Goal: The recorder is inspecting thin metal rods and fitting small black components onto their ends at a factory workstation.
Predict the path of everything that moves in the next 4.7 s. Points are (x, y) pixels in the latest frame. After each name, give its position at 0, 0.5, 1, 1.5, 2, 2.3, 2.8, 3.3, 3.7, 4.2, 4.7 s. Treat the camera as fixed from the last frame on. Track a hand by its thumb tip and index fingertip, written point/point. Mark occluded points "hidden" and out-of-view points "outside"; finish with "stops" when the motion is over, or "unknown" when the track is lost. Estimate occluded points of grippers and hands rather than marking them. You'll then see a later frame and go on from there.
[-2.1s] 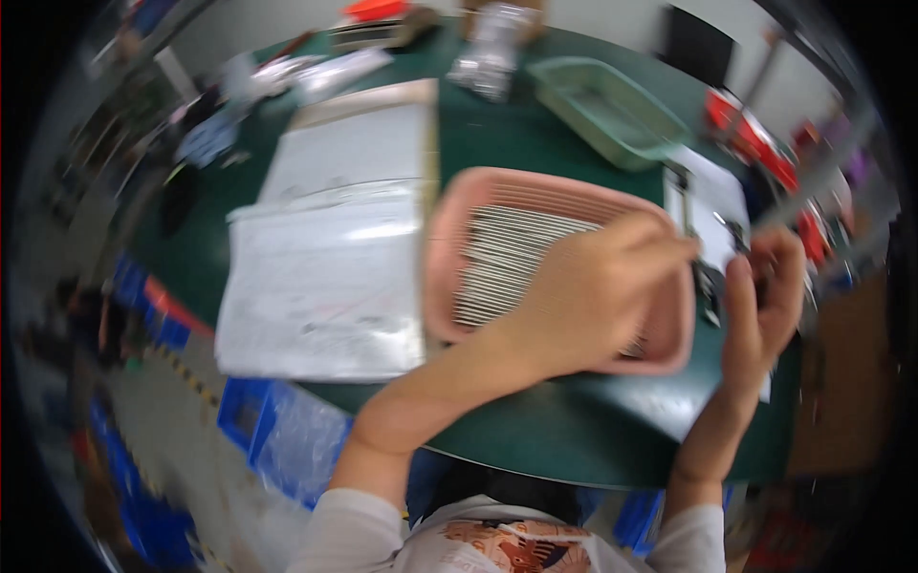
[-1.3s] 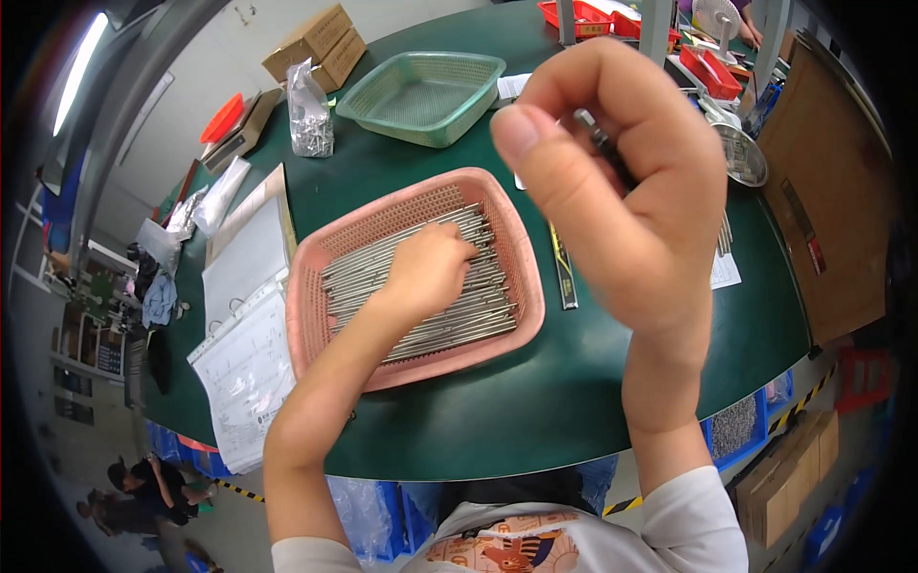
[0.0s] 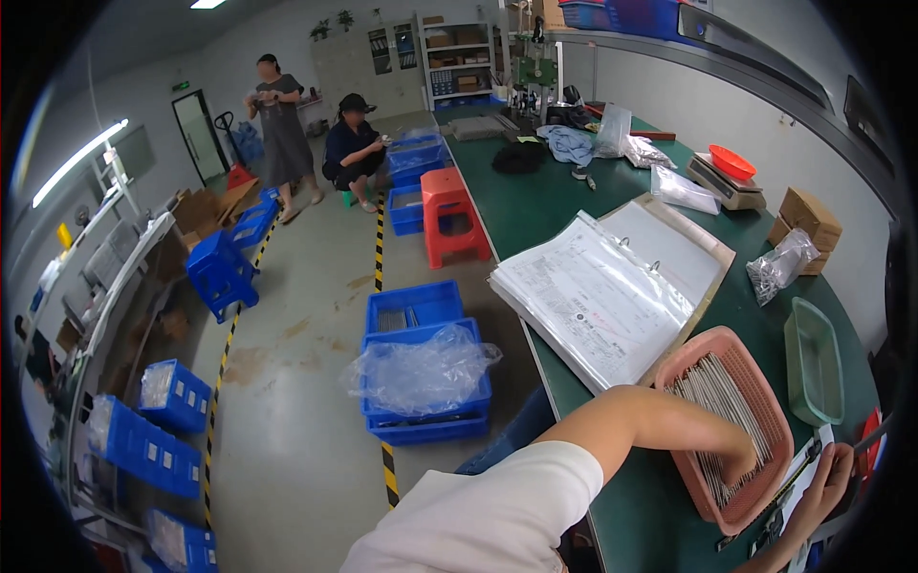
small black gauge tool: hidden hidden hidden (809, 460) (796, 445) (796, 426) (787, 408) (783, 401) (782, 414) (791, 424) (784, 399)
thin metal rod: hidden hidden (784, 490) (769, 402) (772, 427) (765, 426) (737, 423) (739, 425) (744, 430) (753, 420) (739, 407)
left hand: (722, 483)/(728, 471) (717, 491)/(726, 473) (805, 435)/(807, 429) (788, 395)/(797, 388) (783, 419)/(794, 414) (781, 412)/(794, 408) (770, 377)/(782, 372) (768, 387)/(778, 382) (766, 396)/(777, 396) (770, 392)/(781, 384) (763, 371)/(773, 364)
right hand: (835, 448)/(828, 457) (829, 444)/(824, 454) (838, 465)/(845, 451) (805, 458)/(813, 447) (790, 442)/(804, 427) (793, 430)/(801, 428) (780, 418)/(790, 427) (777, 420)/(784, 424) (774, 425)/(786, 437) (780, 429)/(797, 432) (778, 421)/(789, 428)

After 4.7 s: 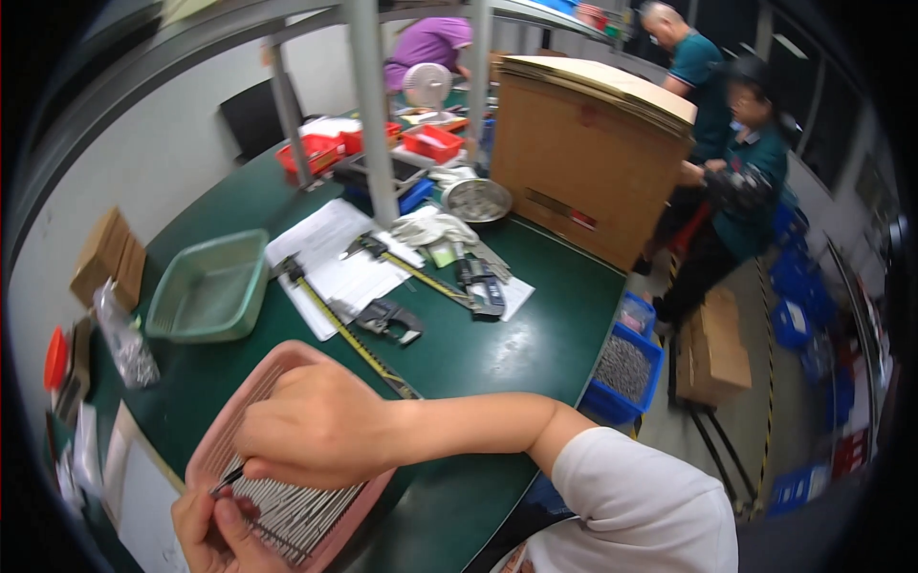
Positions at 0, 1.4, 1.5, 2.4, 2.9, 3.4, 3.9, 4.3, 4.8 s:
small black gauge tool: (231, 477) hidden hidden (229, 458) (229, 465) (229, 468) (236, 459) (234, 462) (227, 473)
left hand: (213, 500)/(199, 485) (191, 486)/(173, 468) (193, 487)/(175, 467) (205, 489)/(185, 476) (212, 489)/(191, 480) (217, 487)/(195, 470) (216, 487)/(195, 473) stops

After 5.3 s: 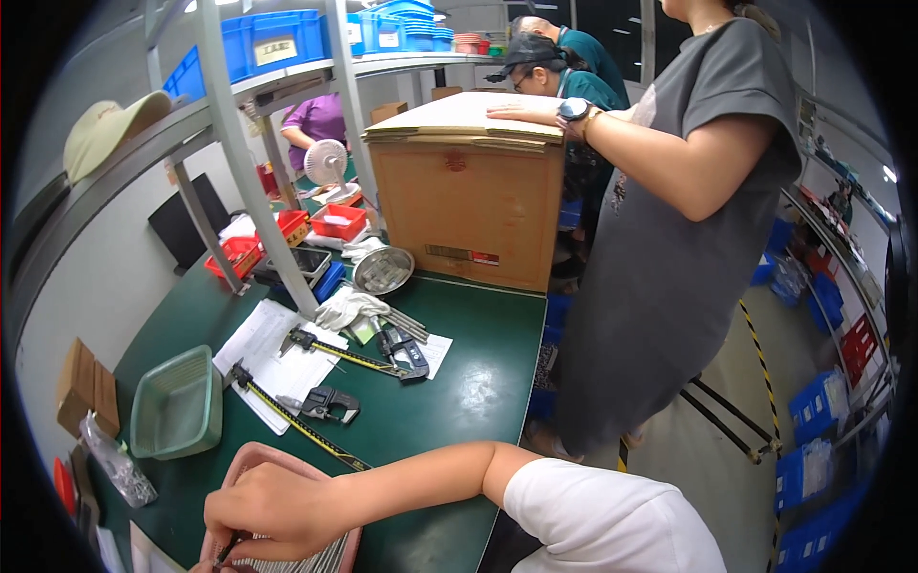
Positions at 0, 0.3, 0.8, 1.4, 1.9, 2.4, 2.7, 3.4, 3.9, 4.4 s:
small black gauge tool: (228, 547) (224, 553) (232, 559) (234, 549) (233, 545) (232, 541) (224, 556) (225, 560) (246, 520) (260, 512)
thin metal rod: (244, 569) (248, 572) outside outside outside outside outside outside (245, 551) hidden
left hand: (220, 567)/(205, 559) (220, 569)/(202, 556) outside/(214, 560) (236, 567)/(221, 552) (219, 557)/(203, 543) (219, 565)/(200, 552) (214, 572)/(200, 555) (214, 572)/(200, 556) (242, 543)/(222, 535) unknown
right hand: (246, 551)/(239, 535) (245, 558)/(227, 537) (242, 551)/(235, 535) (247, 553)/(239, 535) (228, 538)/(231, 523) (235, 554)/(231, 536) (243, 552)/(232, 529) (241, 558)/(231, 531) (257, 530)/(244, 513) (258, 529)/(246, 515)

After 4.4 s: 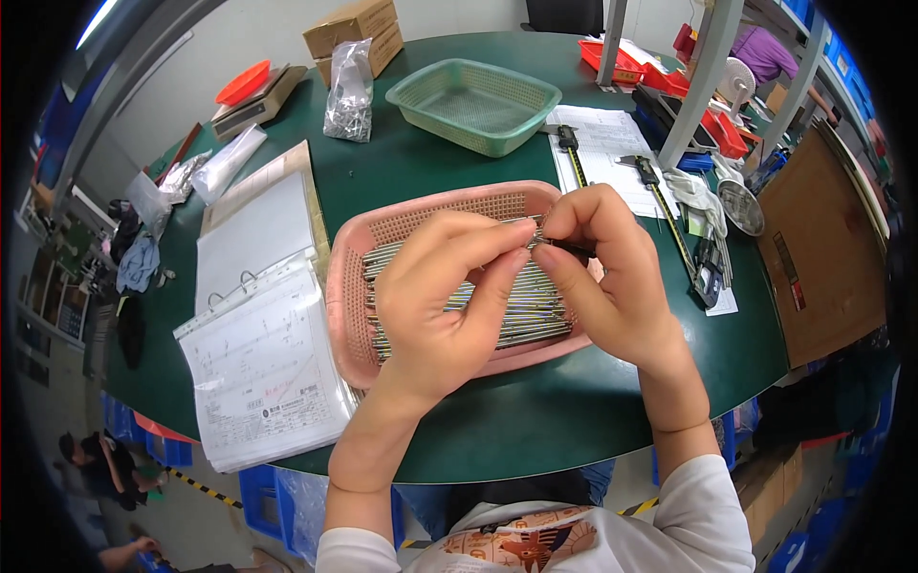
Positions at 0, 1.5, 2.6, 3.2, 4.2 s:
small black gauge tool: (569, 248) hidden (539, 221) (546, 240) hidden
thin metal rod: hidden (389, 229) (485, 259) (482, 301) hidden
right hand: (538, 256)/(551, 233) (591, 174)/(583, 185) (535, 231)/(527, 211) (526, 243)/(534, 226) (479, 238)/(507, 240)

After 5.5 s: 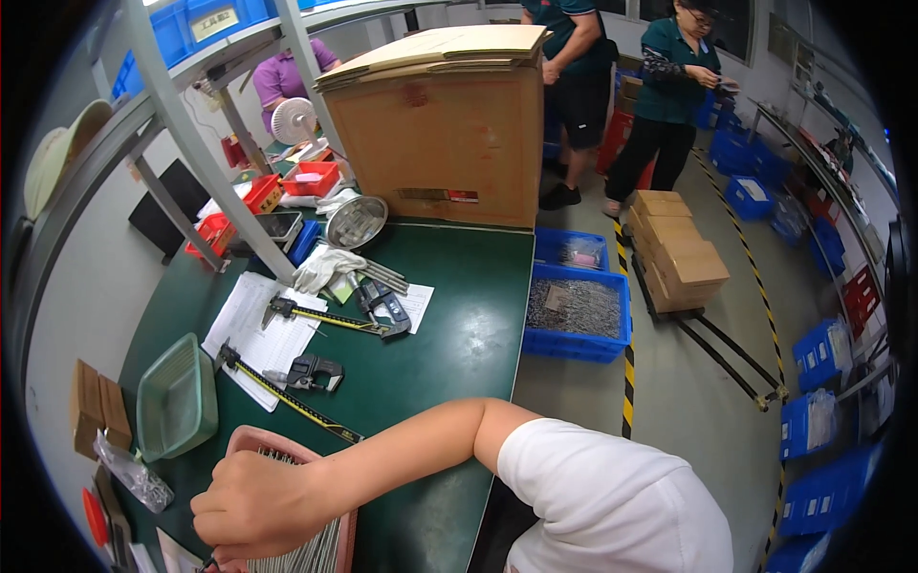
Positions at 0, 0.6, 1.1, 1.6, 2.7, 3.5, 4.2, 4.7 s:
small black gauge tool: (211, 562) (226, 550) (217, 554) (217, 555) (218, 552) (212, 547) (217, 555) (216, 545)
left hand: (213, 572)/(197, 568) outside/(207, 569) (224, 572)/(205, 563) (226, 569)/(204, 566) (230, 565)/(207, 561) (217, 563)/(198, 560) stops
right hand: (228, 557)/(232, 530) (245, 555)/(230, 531) (240, 547)/(230, 526) (238, 547)/(231, 524) (237, 546)/(233, 523) (230, 539)/(227, 522) (237, 540)/(220, 523) (233, 549)/(220, 532)

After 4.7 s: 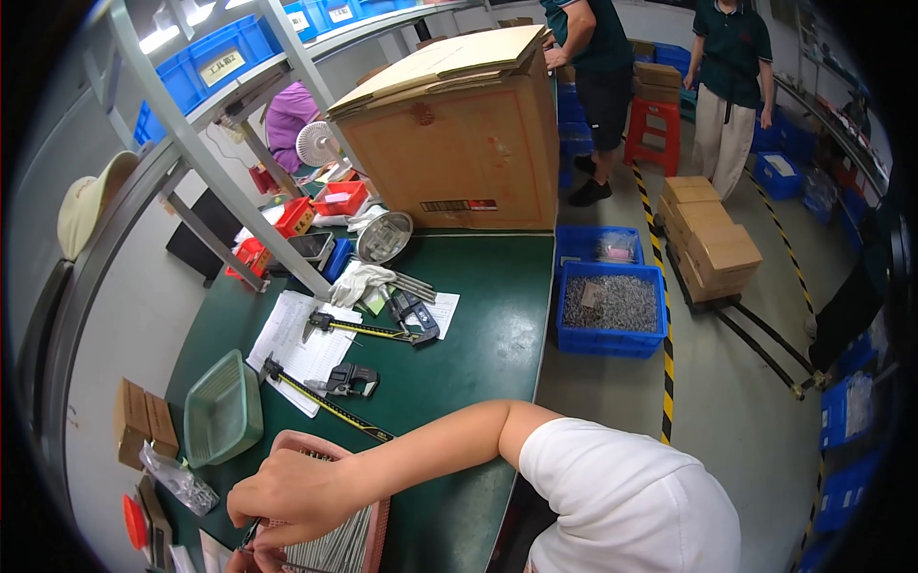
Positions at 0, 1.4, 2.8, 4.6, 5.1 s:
left hand: (254, 550)/(238, 548) (257, 549)/(242, 546) (256, 549)/(241, 544) (336, 486)/(338, 470) (353, 491)/(345, 487)

